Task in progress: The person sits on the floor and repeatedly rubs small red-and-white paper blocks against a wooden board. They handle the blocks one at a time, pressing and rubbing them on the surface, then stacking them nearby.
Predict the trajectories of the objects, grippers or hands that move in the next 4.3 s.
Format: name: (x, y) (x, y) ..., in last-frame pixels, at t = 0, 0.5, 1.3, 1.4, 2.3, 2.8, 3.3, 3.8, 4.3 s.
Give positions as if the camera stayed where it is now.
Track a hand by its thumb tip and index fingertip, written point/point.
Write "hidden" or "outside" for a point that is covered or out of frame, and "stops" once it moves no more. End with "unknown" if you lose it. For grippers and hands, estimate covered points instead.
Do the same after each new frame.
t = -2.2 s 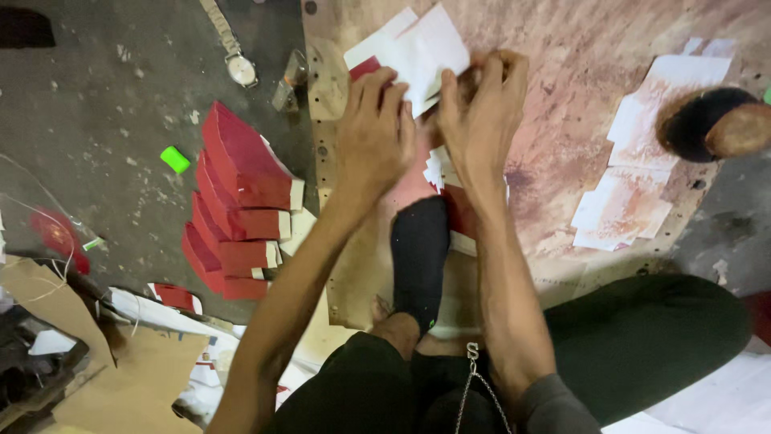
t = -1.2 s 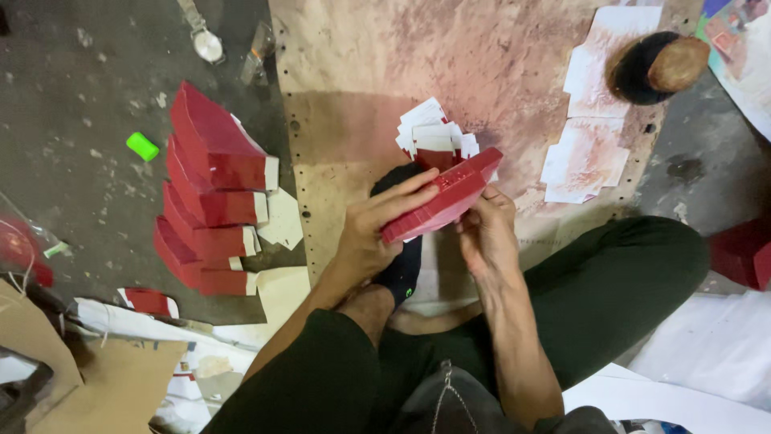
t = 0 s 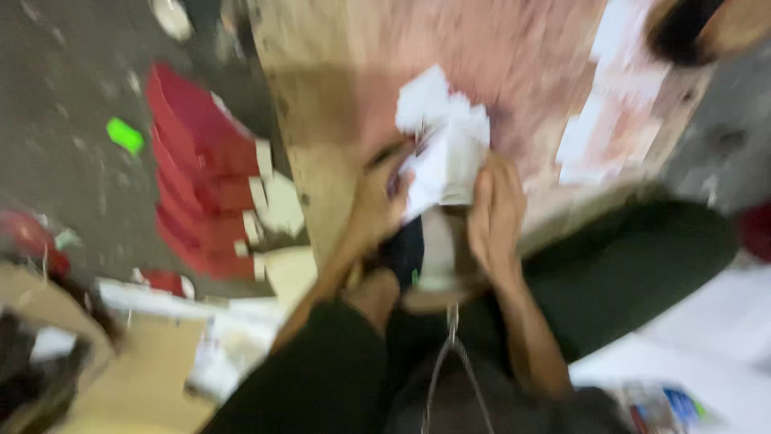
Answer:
stack of red-and-white paper box blanks: (441, 172) (435, 189) (407, 138) (426, 180) (420, 172) (423, 193) (421, 176) (410, 166) (404, 152)
left hand: (394, 189)/(394, 171) (397, 185)/(395, 163) (405, 176)/(401, 153) (406, 171)/(403, 154) (399, 174)/(392, 152) (404, 186)/(400, 166) (385, 180)/(374, 156) (400, 173)/(390, 156) (403, 164)/(395, 150)
right hand: (465, 210)/(471, 208) (463, 192)/(463, 175) (455, 197)/(461, 176) (461, 192)/(462, 171) (452, 198)/(464, 172) (451, 192)/(460, 171) (443, 191)/(463, 157) (444, 194)/(459, 165) (447, 198)/(456, 172)

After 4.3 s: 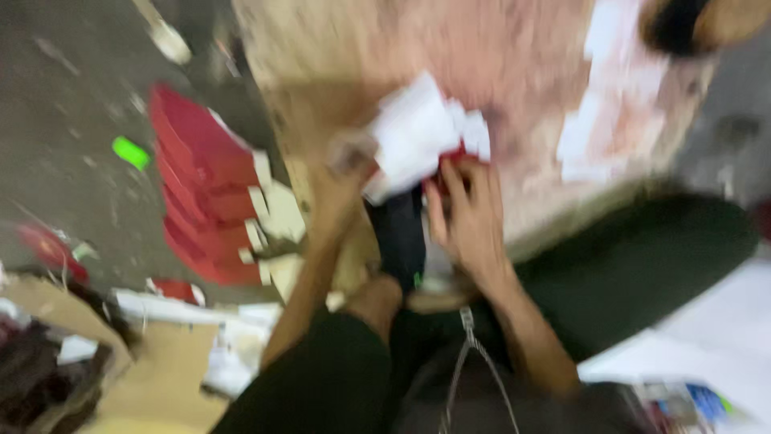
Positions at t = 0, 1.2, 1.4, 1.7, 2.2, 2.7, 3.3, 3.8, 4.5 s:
stack of red-and-white paper box blanks: (400, 139) (403, 135) (410, 139) (377, 102) (374, 110) (381, 116) (420, 154) (416, 148) (394, 122)
left hand: (399, 152)/(391, 137) (403, 147)/(393, 130) (417, 166)/(399, 148) (397, 177)/(389, 166) (384, 165)/(379, 151) (393, 144)/(381, 123) (402, 139)/(383, 124) (407, 150)/(388, 131) (398, 153)/(387, 150)
right hand: (444, 184)/(453, 157) (448, 188)/(455, 161) (441, 169)/(455, 139) (437, 192)/(447, 166) (433, 193)/(445, 170) (433, 189)/(446, 163) (435, 179)/(449, 150) (443, 174)/(451, 147) (440, 191)/(449, 167)

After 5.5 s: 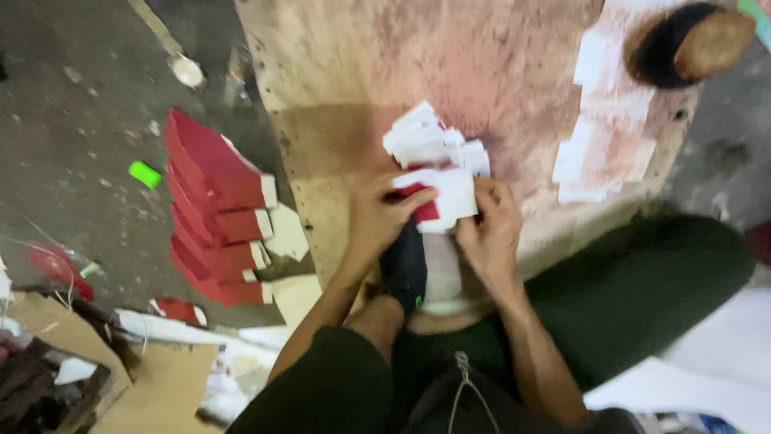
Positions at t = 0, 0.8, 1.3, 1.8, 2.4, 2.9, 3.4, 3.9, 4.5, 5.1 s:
stack of red-and-white paper box blanks: (434, 198) (452, 153) (445, 159) (450, 169) (460, 174) (479, 186) (459, 172) (462, 179) (469, 170) (430, 141)
left hand: (423, 171)/(411, 150) (450, 196)/(447, 139) (426, 194)/(440, 113) (436, 176)/(435, 125) (444, 195)/(451, 186) (464, 204)/(471, 174) (464, 211)/(465, 137) (472, 217)/(456, 130) (459, 185)/(452, 160) (414, 182)/(417, 128)
right hand: (465, 188)/(467, 170) (473, 149)/(504, 107) (455, 202)/(483, 156) (447, 200)/(484, 153) (466, 183)/(491, 146) (531, 161)/(527, 131) (564, 217)/(535, 132) (499, 247)/(499, 150) (493, 167)/(497, 135) (389, 229)/(427, 147)

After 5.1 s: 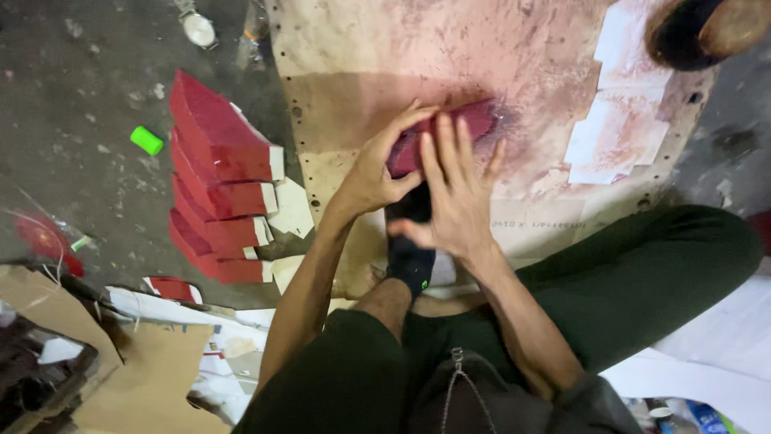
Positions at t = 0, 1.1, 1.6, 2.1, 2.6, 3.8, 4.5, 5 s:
stack of red-and-white paper box blanks: (441, 135) (445, 164) (441, 146) (446, 168) (447, 171) (443, 163) stops
left hand: (423, 175)/(430, 121) (434, 150)/(433, 127) (447, 165)/(434, 119) (431, 158)/(436, 133) (431, 152)/(438, 134) (440, 186)/(441, 153) (441, 158)/(451, 135) (445, 171)/(454, 154)
right hand: (397, 221)/(438, 141) (455, 173)/(518, 127) (459, 181)/(518, 139) (449, 186)/(516, 123) (453, 182)/(484, 125) (464, 184)/(484, 138) (465, 159)/(478, 126) (464, 165)/(478, 132)

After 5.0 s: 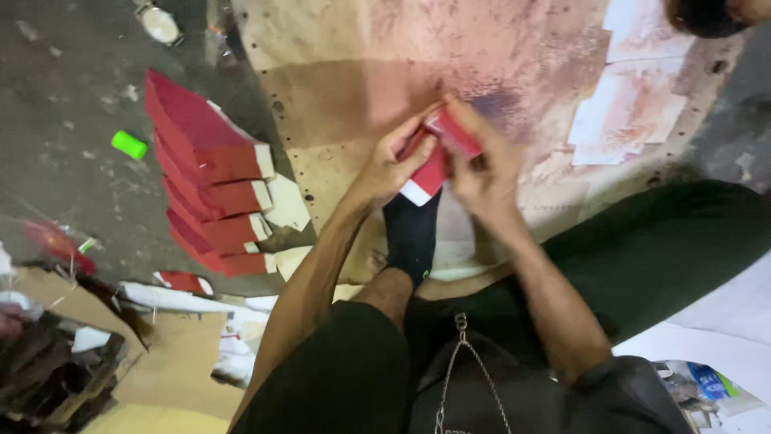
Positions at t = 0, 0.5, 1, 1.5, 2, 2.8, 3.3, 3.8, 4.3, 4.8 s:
stack of red-and-white paper box blanks: (436, 151) (431, 155) (446, 90) (449, 75) (491, 65) (510, 66) (510, 80) (528, 69) (509, 55) (522, 54)
left hand: (435, 158)/(443, 139) (437, 158)/(445, 140) (402, 131)/(409, 90) (392, 121)/(408, 86) (441, 89)/(449, 40) (468, 79)/(442, 43) (475, 129)/(495, 97) (472, 110)/(502, 74) (485, 96)/(532, 53) (480, 105)/(531, 69)
right hand: (450, 152)/(461, 117) (455, 156)/(456, 121) (434, 142)/(446, 82) (507, 65)/outside (511, 107)/(557, 51) (473, 99)/(576, 35) (509, 104)/(622, 42) (510, 85)/(607, 39) (550, 69)/(601, 47) (584, 77)/(621, 68)

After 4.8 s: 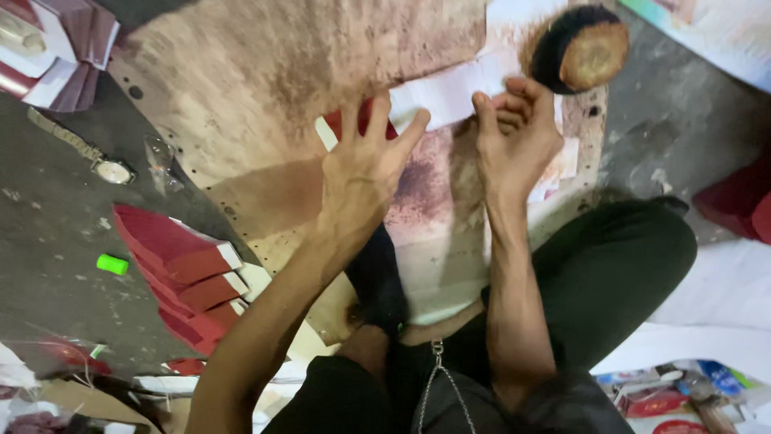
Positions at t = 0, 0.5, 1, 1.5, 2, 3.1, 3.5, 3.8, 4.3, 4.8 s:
stack of red-and-white paper box blanks: (416, 105) (414, 114) (417, 116) (420, 112) (408, 112) (423, 105) (398, 107) (409, 89) (391, 119) (389, 123)
black round mallet with wooden handle: (581, 51) (581, 51) (720, 12) outside (509, 144) outside (446, 106) (425, 129) (473, 97) (446, 134)
left hand: (391, 155)/(422, 117) (389, 153)/(422, 116) (399, 157)/(400, 120) (402, 157)/(405, 117) (398, 147)/(360, 93) (410, 136)/(378, 78) (404, 138)/(351, 72) (396, 145)/(362, 83) (403, 153)/(363, 100) (395, 148)/(357, 95)
right hand: (478, 109)/(507, 94) (487, 103)/(524, 99) (702, 25)/(726, 17) outside (451, 139)/(477, 88) outside (440, 127)/(443, 71) (412, 140)/(425, 91) (462, 117)/(494, 78) (434, 152)/(453, 107)

